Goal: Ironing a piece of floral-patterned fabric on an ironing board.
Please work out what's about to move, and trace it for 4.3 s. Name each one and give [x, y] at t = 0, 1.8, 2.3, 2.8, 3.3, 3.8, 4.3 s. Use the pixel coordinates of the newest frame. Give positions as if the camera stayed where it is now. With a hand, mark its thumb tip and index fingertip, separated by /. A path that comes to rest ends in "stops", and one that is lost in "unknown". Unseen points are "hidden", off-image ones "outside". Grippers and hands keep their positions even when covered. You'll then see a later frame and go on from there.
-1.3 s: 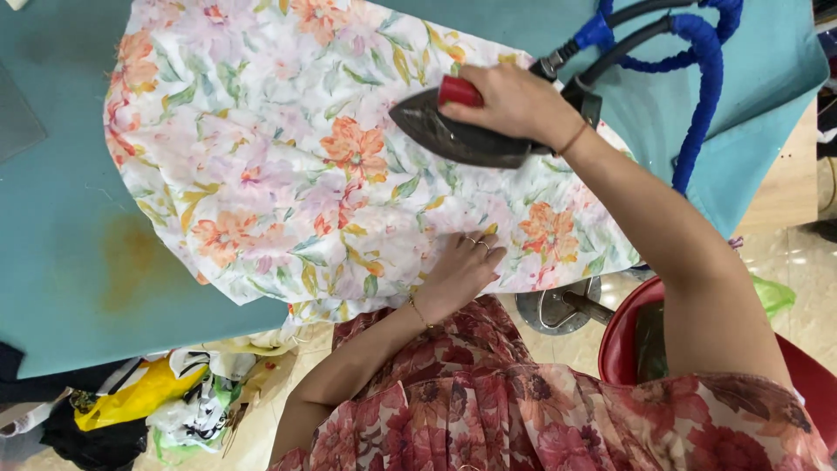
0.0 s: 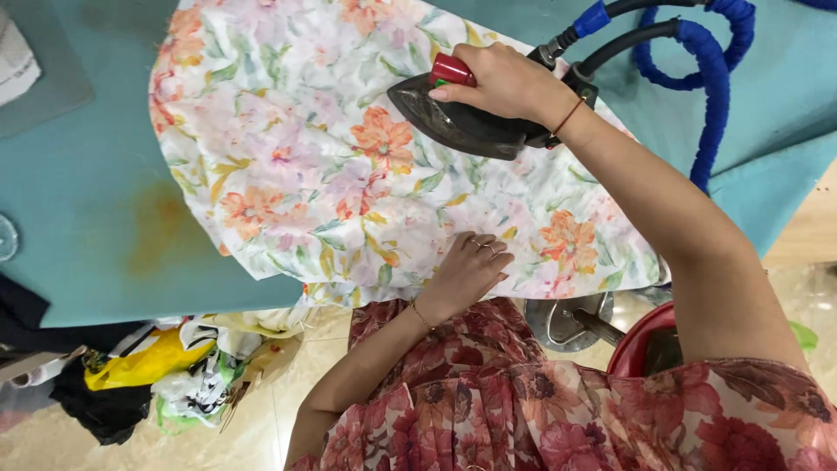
steam iron with red handle and blue hose: [471, 114] hidden outside outside stops
floral-patterned fabric: [373, 157] [373, 157] [373, 157] [373, 157] [373, 157] [369, 107] [381, 101]
left hand: [502, 278]/[506, 259] [498, 130]/[483, 87] [505, 137]/[490, 91] [501, 164]/[490, 122] [497, 173]/[489, 146] [286, 64]/[277, 44] outside

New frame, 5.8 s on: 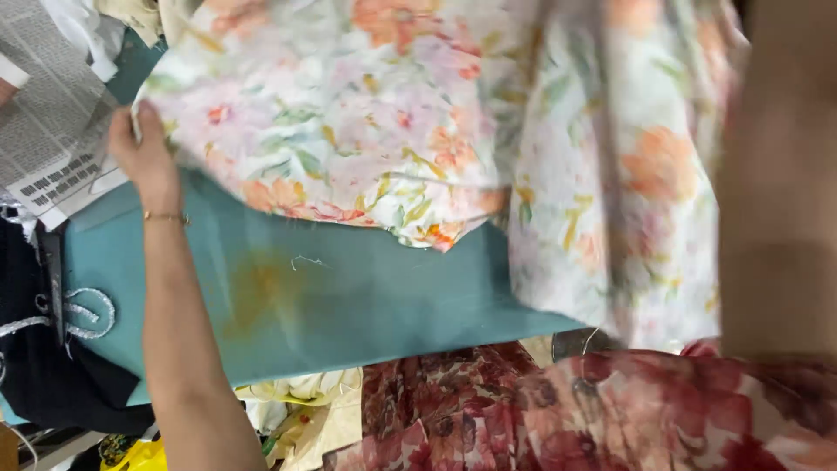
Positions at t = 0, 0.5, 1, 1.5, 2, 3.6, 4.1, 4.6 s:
floral-patterned fabric: [445, 131] [453, 123] [451, 116] [417, 103] [394, 97] [227, 170] [388, 127] [379, 130]
left hand: [148, 108]/[152, 116] [172, 172]/[144, 168] [416, 209]/[412, 164] [208, 200]/[202, 164] [218, 181]/[187, 165] [579, 22]/outside [377, 205]/[363, 164] [356, 261]/[288, 254]

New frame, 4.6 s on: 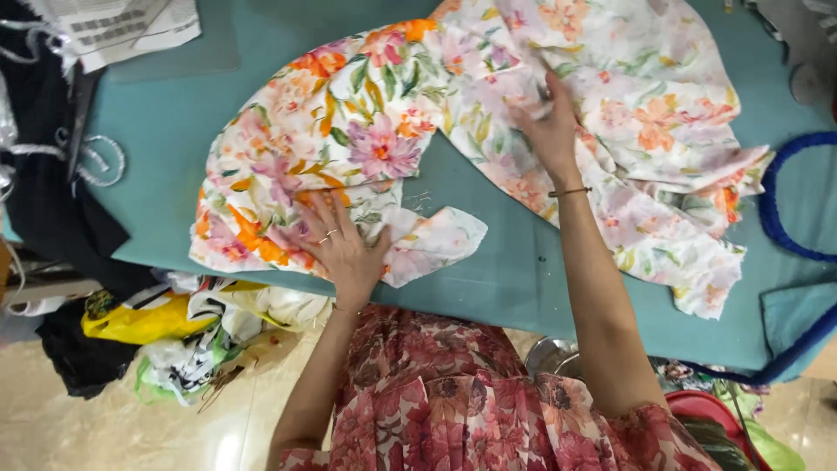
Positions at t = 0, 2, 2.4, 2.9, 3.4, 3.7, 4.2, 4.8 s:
floral-patterned fabric: [458, 118] [534, 91] [515, 158] [511, 175] [513, 198] [498, 229] [519, 163] [522, 181]
left hand: [387, 228]/[332, 194] [253, 91]/[267, 82] [250, 182]/[256, 169] [202, 255]/[239, 229] [200, 233]/[221, 215] [158, 268]/[191, 234] [175, 44]/[199, 25] [211, 151]/[224, 139]
right hand: [521, 109]/[547, 77] outside [784, 265]/[773, 250] [714, 311]/[702, 291] [713, 333]/[685, 296] [752, 376]/[728, 335] outside outside/[825, 283]

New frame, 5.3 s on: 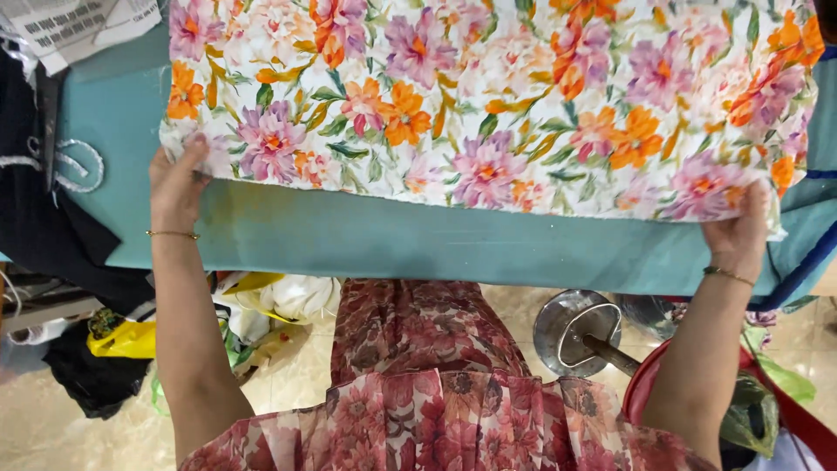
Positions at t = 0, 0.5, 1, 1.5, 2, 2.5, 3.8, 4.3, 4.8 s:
floral-patterned fabric: [484, 105] [455, 113] [463, 120] [467, 113] [470, 123] [524, 123] [593, 81] [583, 93] [603, 149]
left hand: [195, 139]/[191, 130] [166, 190]/[165, 213] [162, 194]/[161, 205] [168, 207]/[160, 209] [170, 230]/[166, 234] [248, 211]/[213, 206] [343, 213]/[323, 199] [354, 218]/[334, 203] [339, 227]/[317, 213]
right hand: [758, 182]/[743, 165] [738, 180]/[728, 164] [742, 192]/[746, 182] [749, 191]/[744, 193] [771, 219]/[771, 220] [792, 264]/[836, 277] outside outside [747, 1]/outside

